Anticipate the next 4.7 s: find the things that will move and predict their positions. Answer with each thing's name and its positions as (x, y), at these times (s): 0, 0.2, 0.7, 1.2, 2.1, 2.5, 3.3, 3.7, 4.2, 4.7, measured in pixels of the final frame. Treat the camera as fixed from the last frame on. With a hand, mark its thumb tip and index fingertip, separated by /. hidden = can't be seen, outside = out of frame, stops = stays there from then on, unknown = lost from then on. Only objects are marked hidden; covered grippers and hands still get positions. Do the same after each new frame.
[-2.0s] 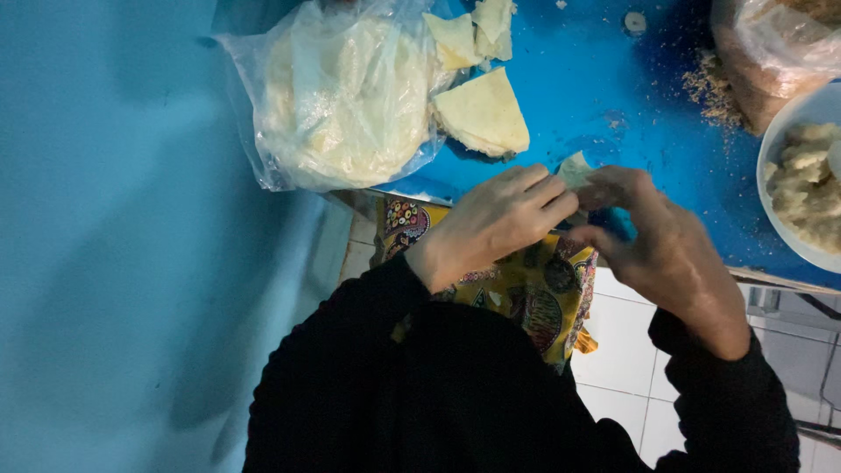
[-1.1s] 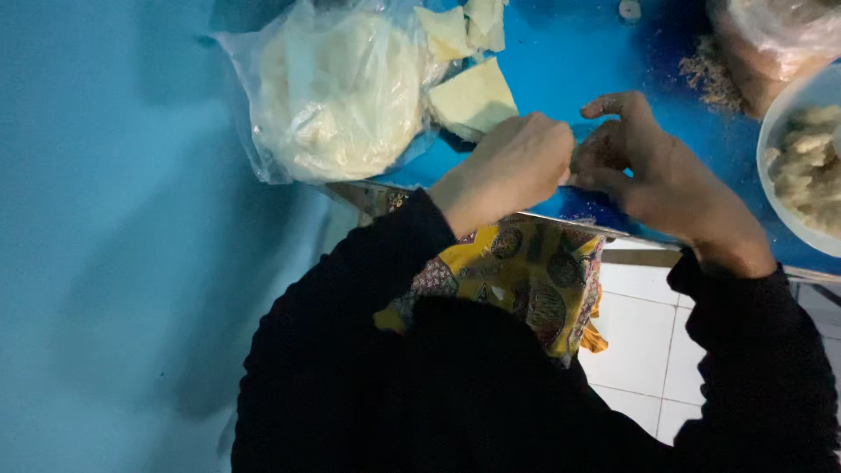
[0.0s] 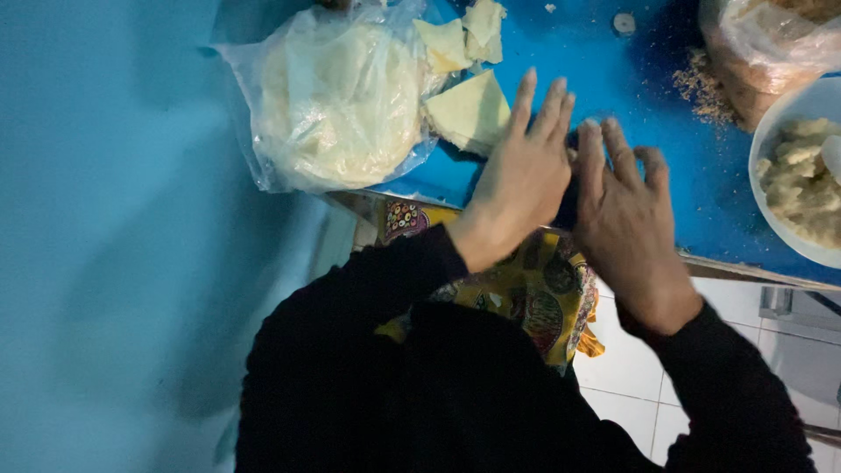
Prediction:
thin triangular pastry wrapper: (470, 112) (470, 112) (470, 112) (493, 103) (553, 195) (553, 195) (558, 197) (560, 197) (558, 197) (549, 192)
left hand: (554, 174)/(537, 146) (555, 152)/(550, 87) (453, 128)/(465, 80) (473, 136)/(489, 114) (520, 237)/(522, 216) (524, 234)/(537, 212) (535, 234)/(543, 215) (530, 236)/(541, 216) (529, 234)/(540, 226) (528, 232)/(542, 225)
right hand: (593, 180)/(590, 127) (618, 155)/(636, 66) (579, 105)/(577, 23) (531, 98)/(534, 50) (780, 274)/(800, 239) (747, 244)/(747, 223) (601, 200)/(566, 166) (606, 185)/(575, 164) (627, 159)/(591, 152) (580, 215)/(552, 169)

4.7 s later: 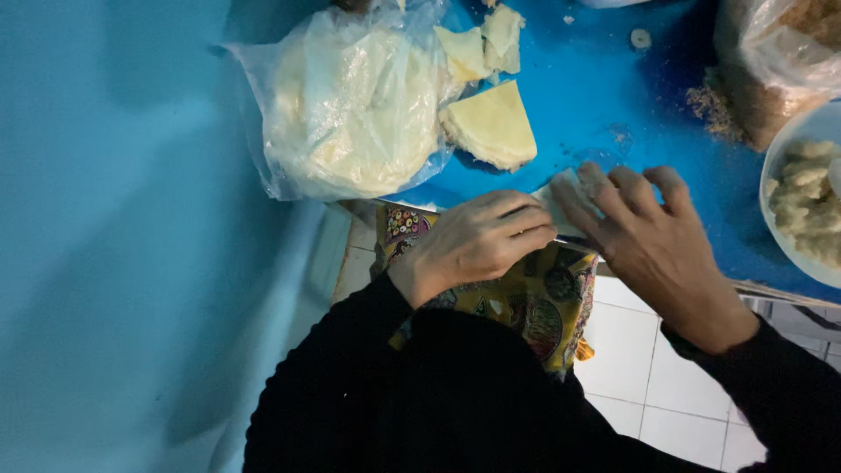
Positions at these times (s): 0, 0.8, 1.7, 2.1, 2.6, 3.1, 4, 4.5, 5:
thin triangular pastry wrapper: (559, 204) (562, 207) (562, 207) (556, 204) (568, 207) (567, 202) (565, 182) stops
left hand: (535, 242)/(549, 235) (525, 235)/(541, 227) (531, 213)/(517, 191) (529, 206)/(517, 195) (536, 215)/(544, 207) (527, 230)/(558, 206) (542, 208)/(560, 196) (559, 196)/(552, 196) (536, 201)/(542, 193)
right hand: (587, 227)/(561, 180) outside (682, 116)/(694, 104) (574, 235)/(566, 213) (605, 211)/(623, 197) (610, 226)/(623, 197) (576, 202)/(582, 160) (576, 202)/(592, 165) (581, 213)/(591, 173)

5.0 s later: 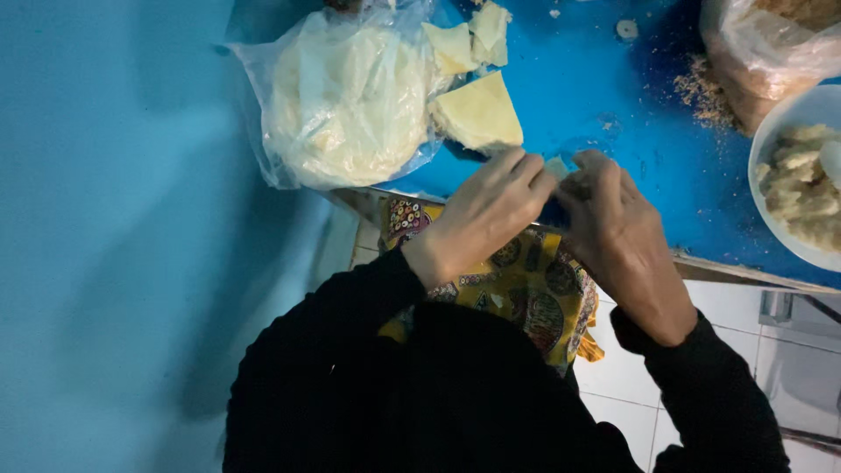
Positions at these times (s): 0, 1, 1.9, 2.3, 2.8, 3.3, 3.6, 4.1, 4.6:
thin triangular pastry wrapper: (478, 113) (478, 113) (490, 113) (601, 56) (565, 182) (584, 141) (565, 186) (567, 200) (571, 198)
left hand: (532, 193)/(537, 185) (557, 178)/(549, 104) (489, 138)/(500, 120) (491, 148)/(499, 125) (543, 221)/(568, 206) (552, 231)/(558, 208) (538, 219)/(549, 204) (536, 224)/(551, 212) (536, 223)/(552, 212)
right hand: (574, 202)/(581, 162) (621, 165)/(626, 89) (517, 118)/(521, 46) (642, 62)/(653, 38) (600, 199)/(606, 142) (621, 172)/(637, 117) (585, 219)/(602, 150) (602, 207)/(552, 174) (596, 215)/(553, 179)

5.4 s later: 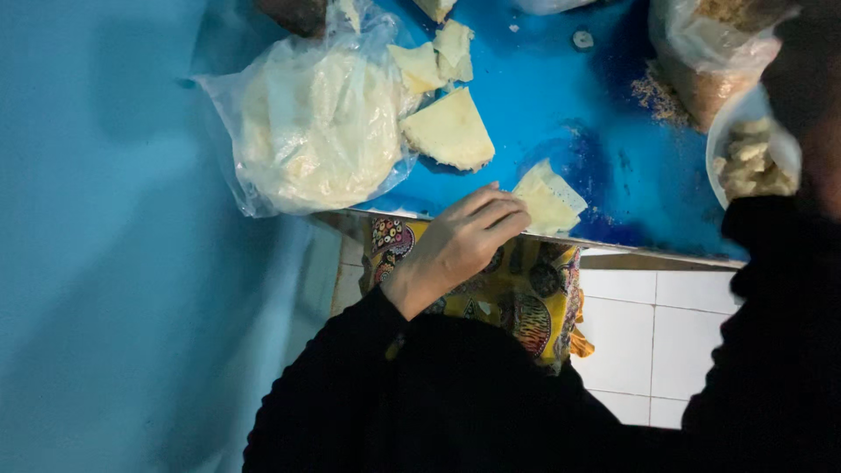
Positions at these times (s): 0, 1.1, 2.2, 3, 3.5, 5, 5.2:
thin triangular pastry wrapper: (547, 201) (536, 201) (545, 198) (543, 184) (546, 177) (550, 169) (530, 175)
left hand: (506, 226)/(523, 217) (509, 229)/(518, 220) (526, 233)/(534, 219) (517, 210)/(525, 203) (518, 198)/(539, 178) (509, 212)/(529, 178) (516, 231)/(520, 200)
right hand: (731, 79)/(728, 67) (540, 210)/(549, 186) (554, 251)/(585, 192) (557, 214)/(556, 144) (558, 203)/(550, 143) (601, 195)/(570, 141) (540, 193)/(544, 129)

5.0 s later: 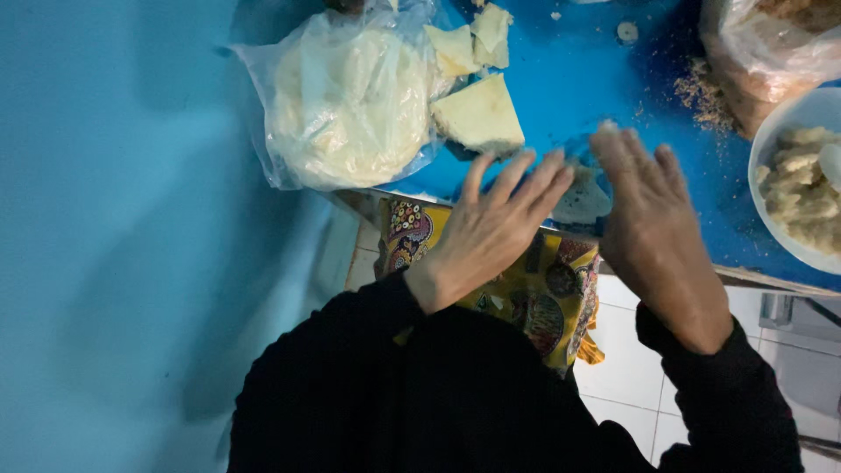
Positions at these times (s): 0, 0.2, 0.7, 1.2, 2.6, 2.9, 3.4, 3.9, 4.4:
thin triangular pastry wrapper: (578, 166) (557, 170) hidden hidden hidden hidden hidden hidden hidden
thin pastry wrapper with small holes: (580, 200) (580, 200) (580, 200) (580, 200) (573, 194) (573, 194) (570, 174) (576, 171) hidden
left hand: (532, 207)/(556, 173) (537, 227)/(545, 195) (539, 226)/(547, 196) (535, 215)/(526, 185) (548, 199)/(536, 193) (540, 223)/(565, 197) (560, 195)/(563, 186) (548, 199)/(556, 189) (545, 176)/(555, 164)
right hand: (630, 197)/(603, 137) (566, 190)/(577, 124) (647, 89)/(674, 17) (692, 47)/outside (611, 200)/(627, 173) (613, 200)/(615, 179) (578, 201)/(583, 172) (584, 202)/(595, 170) (586, 185)/(601, 152)

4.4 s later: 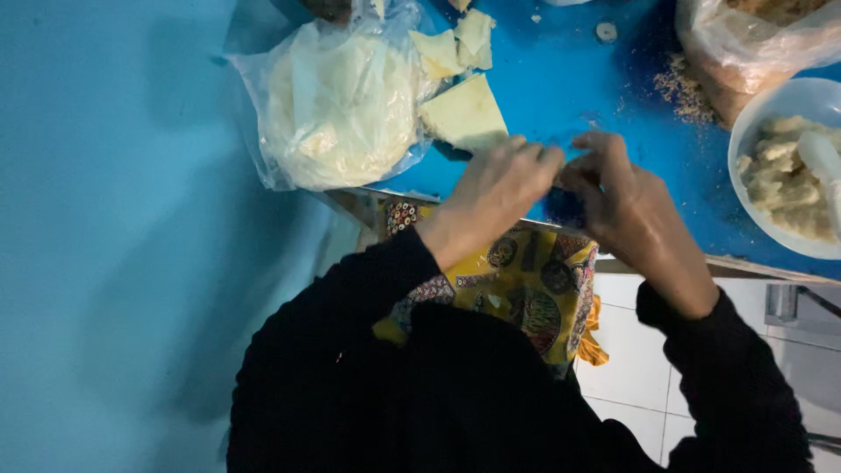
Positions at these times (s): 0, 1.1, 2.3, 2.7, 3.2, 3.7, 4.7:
thin pastry wrapper with ragged edge: (465, 113) (465, 113) (478, 108) (556, 171) (565, 185) stops
left hand: (535, 174)/(544, 162) (556, 197)/(523, 173) (499, 153)/(496, 151) (515, 168)/(512, 133) (546, 233)/(536, 207) (542, 240)/(540, 204) (544, 234)/(545, 203)
right hand: (575, 181)/(587, 148) (582, 191)/(578, 141) (510, 103)/(518, 54) (589, 187)/(595, 139) (688, 215)/(712, 157) (750, 238)/(773, 225) (708, 115)/(680, 93)

